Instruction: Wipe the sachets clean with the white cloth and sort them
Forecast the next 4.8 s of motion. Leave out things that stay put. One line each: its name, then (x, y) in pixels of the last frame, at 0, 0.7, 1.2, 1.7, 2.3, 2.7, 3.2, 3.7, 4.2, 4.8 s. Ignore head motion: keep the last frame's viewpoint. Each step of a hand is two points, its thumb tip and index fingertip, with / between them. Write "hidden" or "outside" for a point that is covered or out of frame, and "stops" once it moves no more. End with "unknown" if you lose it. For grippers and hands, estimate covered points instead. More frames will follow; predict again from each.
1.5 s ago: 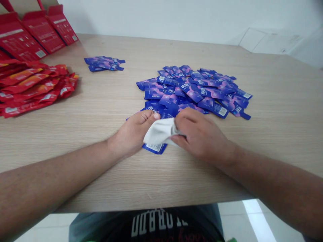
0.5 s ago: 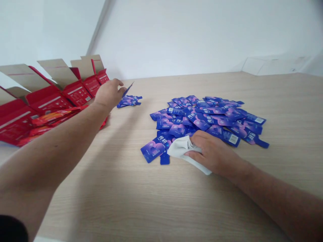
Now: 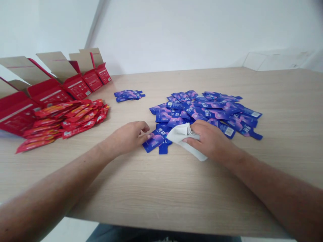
white cloth: (183, 136) (185, 134) (188, 129) (184, 134) (173, 146) (168, 161) (178, 141) (171, 150) (169, 157) (168, 159)
blue-purple sachet: (155, 141) (153, 143) (176, 145) (171, 149) (168, 160) (170, 145) (170, 155) (167, 161) (171, 143) (171, 143)
left hand: (149, 135)/(148, 133) (154, 135)/(150, 139) (173, 137)/(167, 142) (171, 136)/(165, 142) (173, 140)/(167, 145) (173, 140)/(167, 145) (173, 140)/(166, 144) stops
right hand: (185, 138)/(192, 138) (186, 135)/(191, 133) (190, 131)/(196, 129) (187, 137)/(193, 136) (181, 149)/(185, 147) (179, 155)/(183, 152) (181, 149)/(186, 145) (179, 153)/(184, 150) (178, 157)/(181, 153) (179, 157)/(183, 153)

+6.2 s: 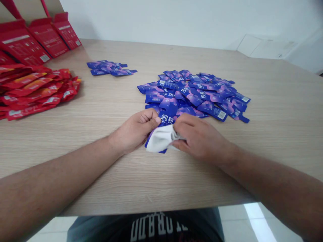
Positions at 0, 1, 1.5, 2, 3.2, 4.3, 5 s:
white cloth: (161, 138) (194, 107) (181, 132) (187, 124) (179, 116) (168, 128) (167, 130)
blue-purple sachet: (166, 123) (166, 126) (154, 139) hidden (165, 133) (161, 140) (159, 142)
left hand: (166, 119)/(157, 124) (162, 115)/(154, 121) (168, 129)/(167, 139) unknown
right hand: (172, 138)/(176, 134) (190, 103)/(189, 98) (181, 141)/(169, 124) (181, 125)/(177, 117) (176, 126)/(185, 124) (173, 137)/(180, 132) (173, 137)/(178, 133)

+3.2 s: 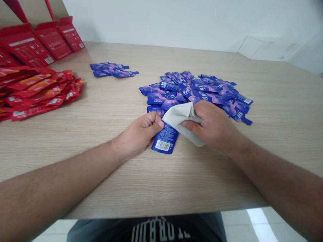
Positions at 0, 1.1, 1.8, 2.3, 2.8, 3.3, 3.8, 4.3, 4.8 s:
white cloth: (181, 118) (170, 130) (169, 133) (160, 154) (175, 123) (175, 123) (175, 124) (181, 119) (165, 139)
blue-purple sachet: (167, 135) (163, 143) (161, 145) (166, 128) (163, 138) (163, 139) (162, 140) (165, 136) (166, 124)
right hand: (178, 128)/(187, 126) (175, 139)/(182, 135) (175, 140)/(180, 135) (174, 147)/(177, 143) (177, 132)/(184, 129) (178, 129)/(187, 126) (179, 127)/(186, 124) (179, 124)/(188, 122) (176, 138)/(182, 134)

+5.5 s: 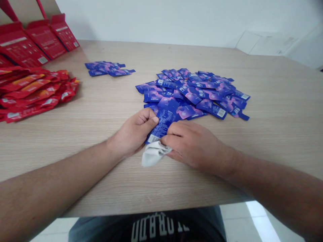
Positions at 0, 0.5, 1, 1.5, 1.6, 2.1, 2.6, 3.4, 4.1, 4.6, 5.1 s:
white cloth: (154, 153) (167, 125) (160, 145) (179, 111) (178, 112) (166, 129) (165, 128) (162, 135) (171, 129) stops
blue-purple sachet: (161, 124) (158, 138) (163, 124) (162, 131) (163, 132) (157, 142) (158, 140) (162, 119) (92, 48) (98, 74) (98, 74)
left hand: (161, 119)/(154, 123) (161, 118)/(155, 123) (162, 119)/(154, 124) (163, 121)/(155, 126) (163, 121)/(156, 127) (163, 119)/(155, 124) (161, 119)/(155, 123) (161, 117)/(153, 124) (88, 52)/(86, 53) (138, 96)/(138, 96) (160, 99)/(161, 95)
right hand: (168, 147)/(171, 142) (169, 137)/(174, 132) (172, 137)/(176, 133) (177, 119)/(184, 116) (177, 118)/(184, 115) (173, 132)/(180, 128) (171, 137)/(175, 132) (172, 133)/(179, 129) (175, 130)/(178, 128) stops

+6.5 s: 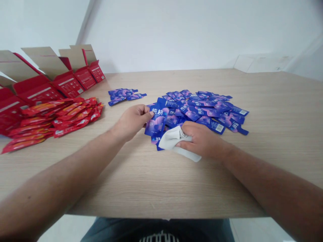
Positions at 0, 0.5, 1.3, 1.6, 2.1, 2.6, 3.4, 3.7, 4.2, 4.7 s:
white cloth: (174, 140) (181, 124) (176, 132) (169, 142) (173, 134) (165, 149) (162, 158) (165, 146) (161, 161) (173, 134)
blue-purple sachet: (157, 118) (172, 145) (168, 149) (164, 155) (165, 150) (168, 136) (166, 140) (167, 135) (166, 140) (166, 147)
left hand: (155, 113)/(151, 118) (170, 134)/(164, 139) (170, 136)/(165, 138) (169, 135)/(163, 137) (169, 135)/(163, 137) (168, 133)/(162, 136) stops
right hand: (177, 142)/(182, 140) (183, 128)/(189, 127) (177, 139)/(183, 137) (175, 144)/(180, 141) (175, 142)/(182, 139) (174, 147)/(180, 143) (173, 154)/(175, 149) (173, 150)/(176, 146) (172, 156)/(174, 152) (174, 144)/(179, 140)

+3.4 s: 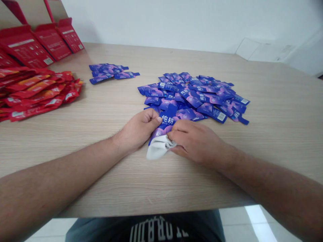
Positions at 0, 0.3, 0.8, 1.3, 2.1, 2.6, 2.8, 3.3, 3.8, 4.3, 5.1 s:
white cloth: (158, 148) (162, 135) (157, 151) (172, 122) (170, 124) (164, 137) (177, 118) (163, 140) (168, 128) (162, 136) (164, 136)
blue-purple sachet: (164, 128) (165, 123) (163, 128) (163, 136) (161, 139) (165, 124) (163, 137) (166, 125) (161, 141) (165, 122) (166, 123)
right hand: (171, 143)/(174, 138) (171, 139)/(175, 135) (170, 146)/(173, 142) (173, 133)/(179, 128) (174, 132)/(180, 129) (174, 135)/(179, 131) (176, 126)/(185, 123) (174, 136)/(180, 132) (173, 136)/(178, 132) (170, 143)/(174, 137) (174, 134)/(180, 130)

